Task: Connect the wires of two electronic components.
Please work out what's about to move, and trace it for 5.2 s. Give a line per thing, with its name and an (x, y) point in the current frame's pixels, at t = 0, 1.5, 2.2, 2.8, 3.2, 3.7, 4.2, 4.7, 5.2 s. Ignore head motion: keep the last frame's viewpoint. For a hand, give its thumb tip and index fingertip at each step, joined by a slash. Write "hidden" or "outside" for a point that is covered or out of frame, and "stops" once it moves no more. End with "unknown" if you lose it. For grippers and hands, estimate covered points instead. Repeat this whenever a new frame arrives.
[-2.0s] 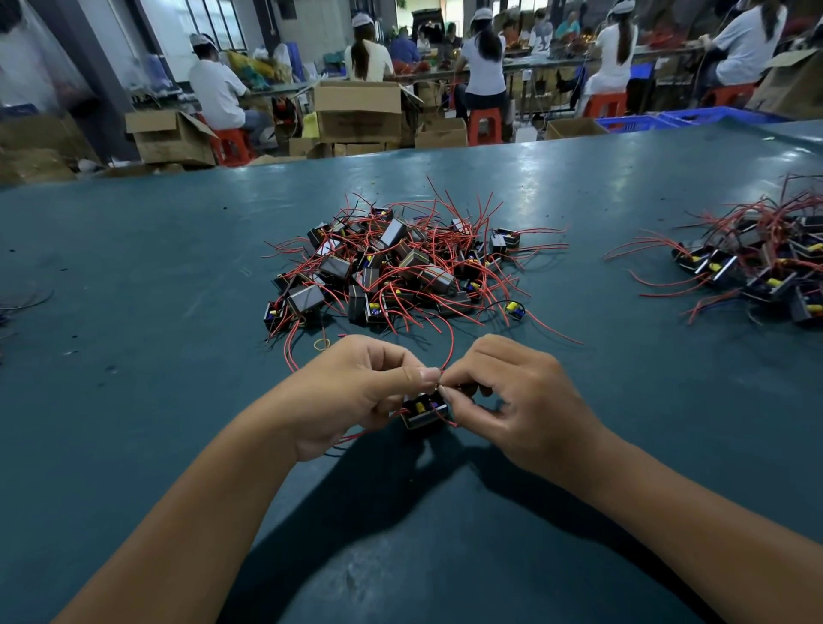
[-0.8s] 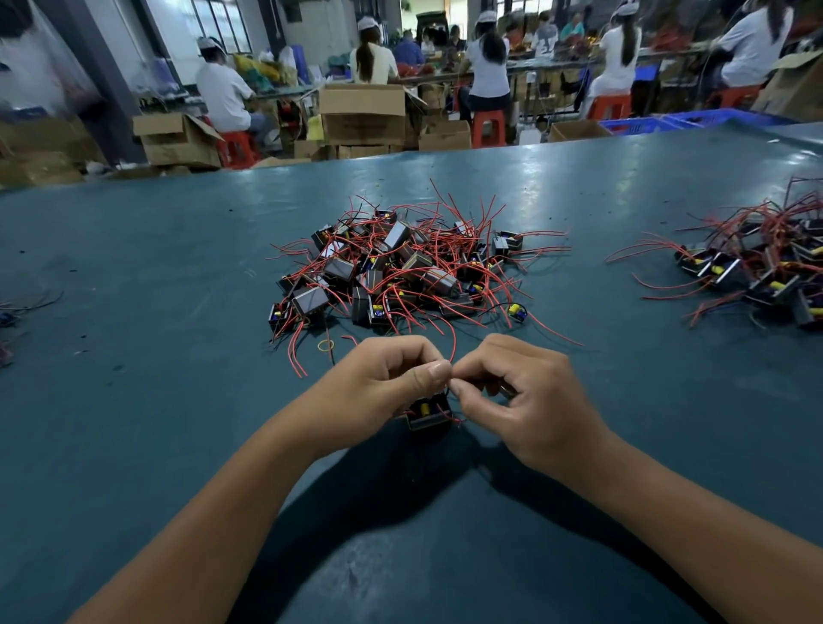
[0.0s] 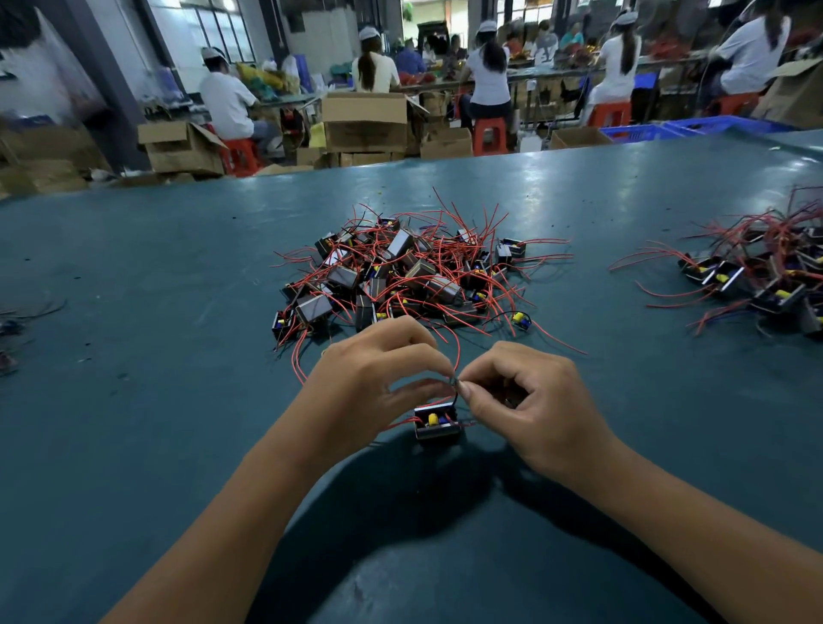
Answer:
black component with red wires: (436, 422) (437, 413) (411, 396) (415, 394) (415, 408) (435, 391) (438, 402) (465, 409) (660, 244)
black component with red wires: (512, 394) (511, 388) (509, 407) (512, 411) (513, 405) (496, 404) (487, 407) (490, 412) (675, 247)
left hand: (455, 380)/(450, 371) (460, 379)/(460, 385) (462, 394)/(460, 385) (465, 399)/(455, 400) (433, 425)/(426, 397) (463, 396)/(452, 374) (464, 394)/(468, 393) (471, 412)/(444, 410) (448, 388)/(435, 395)
right hand: (462, 385)/(462, 390) (466, 374)/(466, 380) (478, 351)/(490, 361) (493, 390)/(500, 393) (506, 447)/(479, 377) (471, 428)/(466, 361) (459, 434)/(460, 375) (456, 433)/(455, 392) (630, 278)/(668, 231)

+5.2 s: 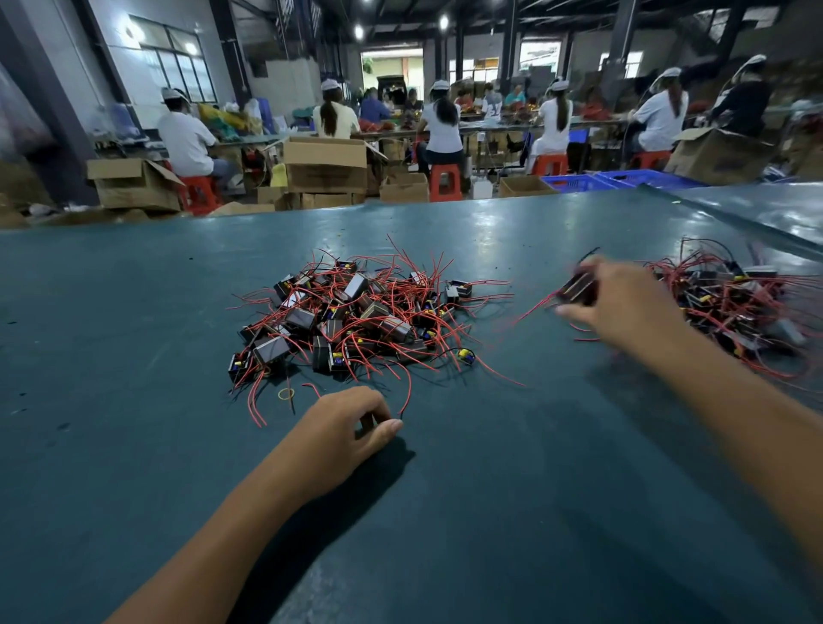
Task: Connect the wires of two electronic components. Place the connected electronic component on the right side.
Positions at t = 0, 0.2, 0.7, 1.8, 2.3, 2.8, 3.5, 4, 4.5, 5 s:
black and silver component with red wires: (396, 327) (396, 327) (396, 327) (378, 276) (409, 404) (420, 444) (418, 442) (412, 440) (378, 457) (380, 459)
left hand: (400, 422)/(388, 429) (396, 419)/(388, 424) (375, 404)/(369, 411) (374, 384)/(370, 389) (412, 420)/(414, 395) (428, 457)/(435, 424) (423, 452)/(430, 421) (417, 452)/(422, 423) (352, 451)/(360, 411) (248, 381)/(244, 353)
right hand: (554, 317)/(582, 278) (567, 314)/(612, 261) (435, 315)/(431, 317) (377, 278)/(386, 255) (439, 388)/(425, 384) (428, 459)/(412, 456) (409, 446)/(406, 450) (402, 443)/(403, 447) (422, 448)/(420, 445) (427, 417)/(429, 429)

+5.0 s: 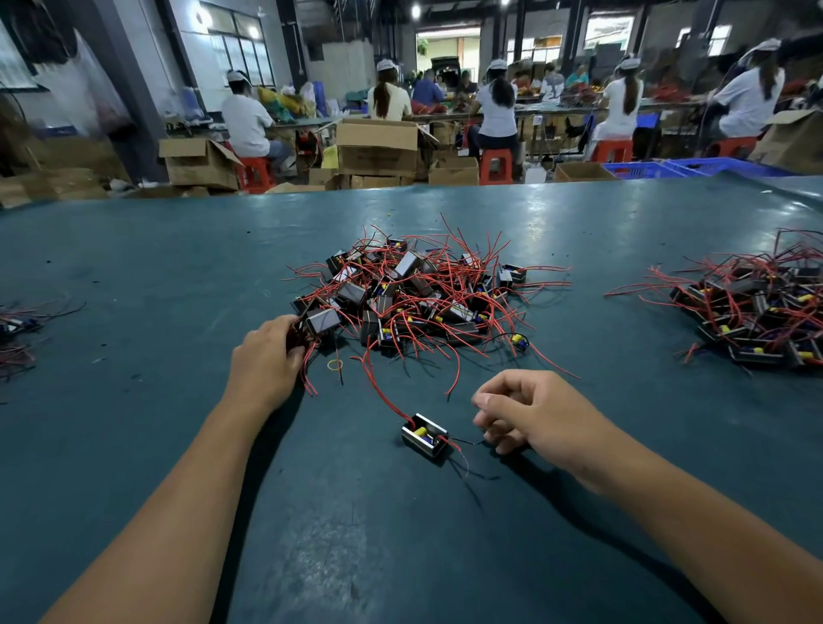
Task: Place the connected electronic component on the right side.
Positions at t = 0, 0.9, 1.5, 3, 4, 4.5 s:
black component with long red wires: (296, 338) (298, 345) (299, 359) (464, 358) (467, 367) (459, 369)
left hand: (299, 349)/(297, 323) (305, 352)/(299, 331) (296, 342)/(283, 355) (458, 350)/(467, 320) (457, 372)/(473, 339) (451, 375)/(470, 346)
right hand: (478, 398)/(479, 411) (471, 406)/(473, 418) (469, 413)/(471, 422) (463, 378)/(470, 372) (486, 395)/(468, 383) (477, 402)/(462, 379)

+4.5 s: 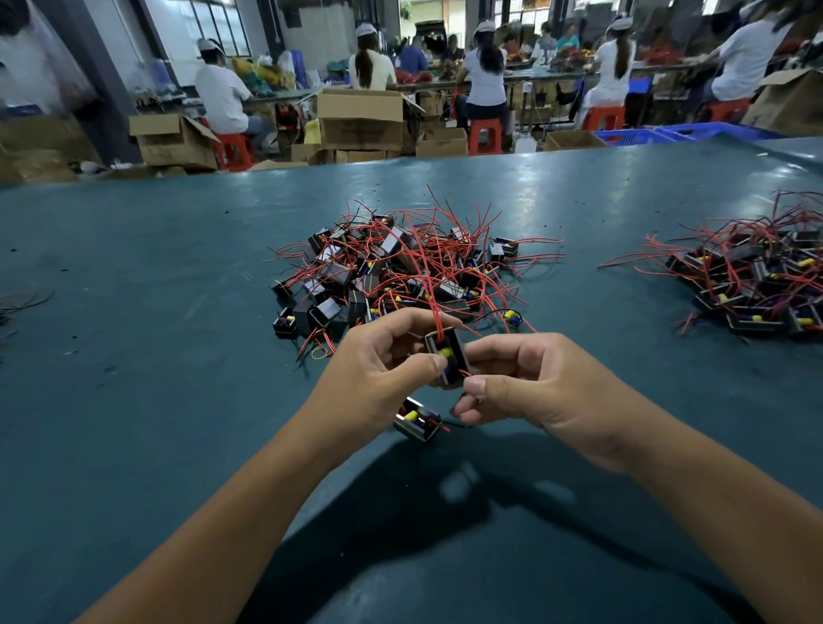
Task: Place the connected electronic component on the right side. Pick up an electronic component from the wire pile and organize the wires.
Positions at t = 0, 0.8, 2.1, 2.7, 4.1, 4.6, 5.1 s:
black component with long red wires: (446, 356) (438, 362) (485, 346) (501, 405) (508, 411) (503, 414) (495, 418)
left hand: (440, 360)/(460, 328) (434, 354)/(454, 337) (411, 354)/(432, 356) (430, 419)/(437, 417) (437, 410)/(447, 410) (471, 411)/(470, 410) (462, 406)/(449, 409)
right hand: (468, 388)/(452, 363) (458, 384)/(448, 371) (491, 347)/(505, 345) (507, 410)/(514, 391) (485, 415)/(483, 409) (483, 413)/(483, 408) (491, 424)/(483, 419)

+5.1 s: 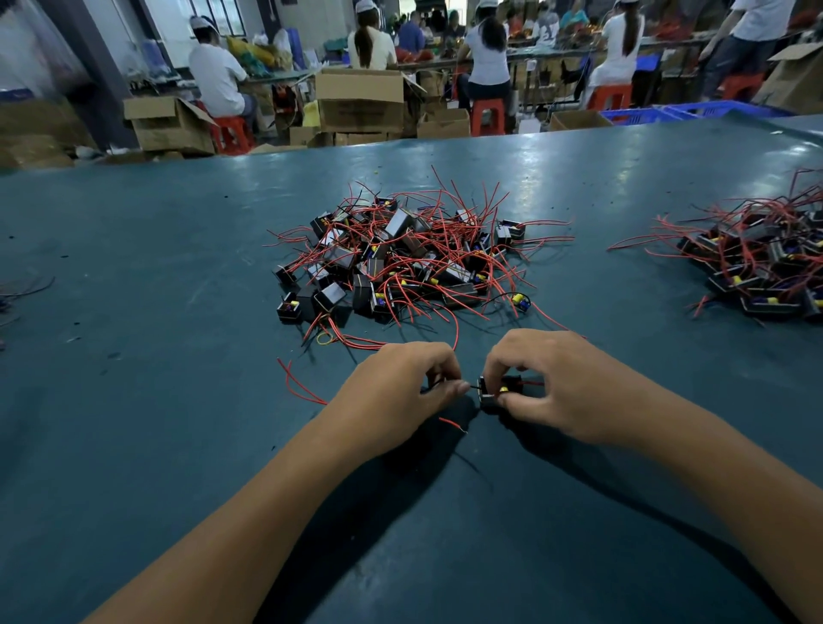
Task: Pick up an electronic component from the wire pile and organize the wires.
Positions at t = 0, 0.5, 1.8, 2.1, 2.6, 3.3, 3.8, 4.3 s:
left hand: (467, 381)/(454, 385) (456, 378)/(444, 383) (455, 394)/(455, 392) (440, 370)/(456, 369) (446, 382)/(437, 372) (427, 363)/(431, 360) (441, 367)/(444, 365) (458, 365)/(456, 373)
right hand: (497, 399)/(488, 393) (479, 393)/(481, 391) (481, 390)/(480, 392) (475, 392)/(483, 394) (467, 409)/(460, 395) (479, 365)/(482, 372) (471, 356)/(467, 364) (463, 357)/(458, 362)

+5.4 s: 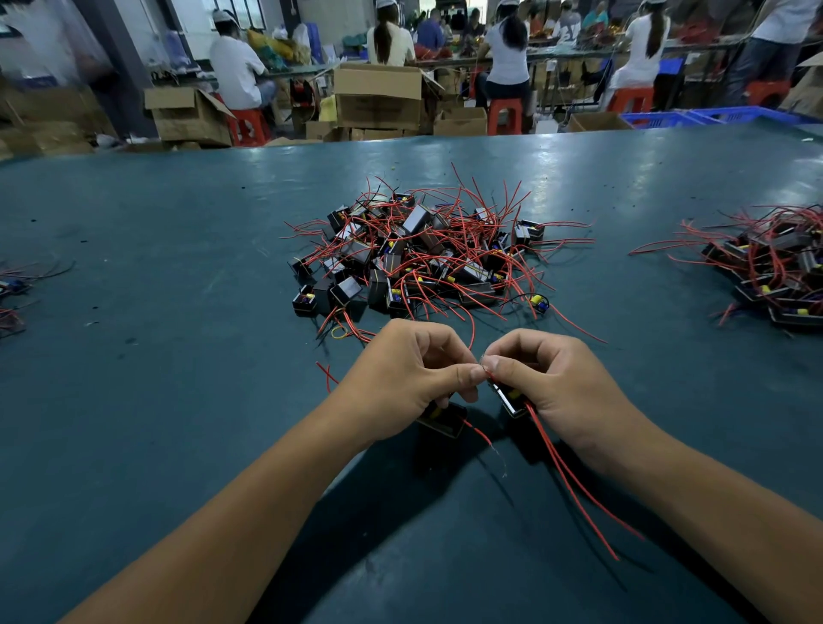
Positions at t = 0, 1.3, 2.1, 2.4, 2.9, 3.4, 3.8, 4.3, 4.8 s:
black and silver component with red wires: (442, 419) (447, 415) (453, 417) (453, 417) (452, 420) (455, 423) (467, 416) (466, 425) (467, 423)
black component with long red wires: (511, 396) (523, 382) (525, 405) (527, 409) (530, 415) (528, 408) (533, 403) (530, 414) (531, 413)
left hand: (481, 371)/(471, 378) (481, 358)/(469, 389) (475, 369)/(481, 357) (484, 368)/(480, 361) (486, 370)/(477, 375) (480, 363)/(479, 381) (486, 371)/(494, 351) (485, 370)/(479, 363) (485, 367)/(474, 380)
right hand: (480, 360)/(483, 369) (487, 373)/(487, 378) (488, 377)/(491, 383) (490, 377)/(489, 383) (488, 382)/(490, 387) (488, 374)/(491, 382) (489, 371)/(497, 379) (486, 382)/(489, 386) (487, 376)/(488, 380)

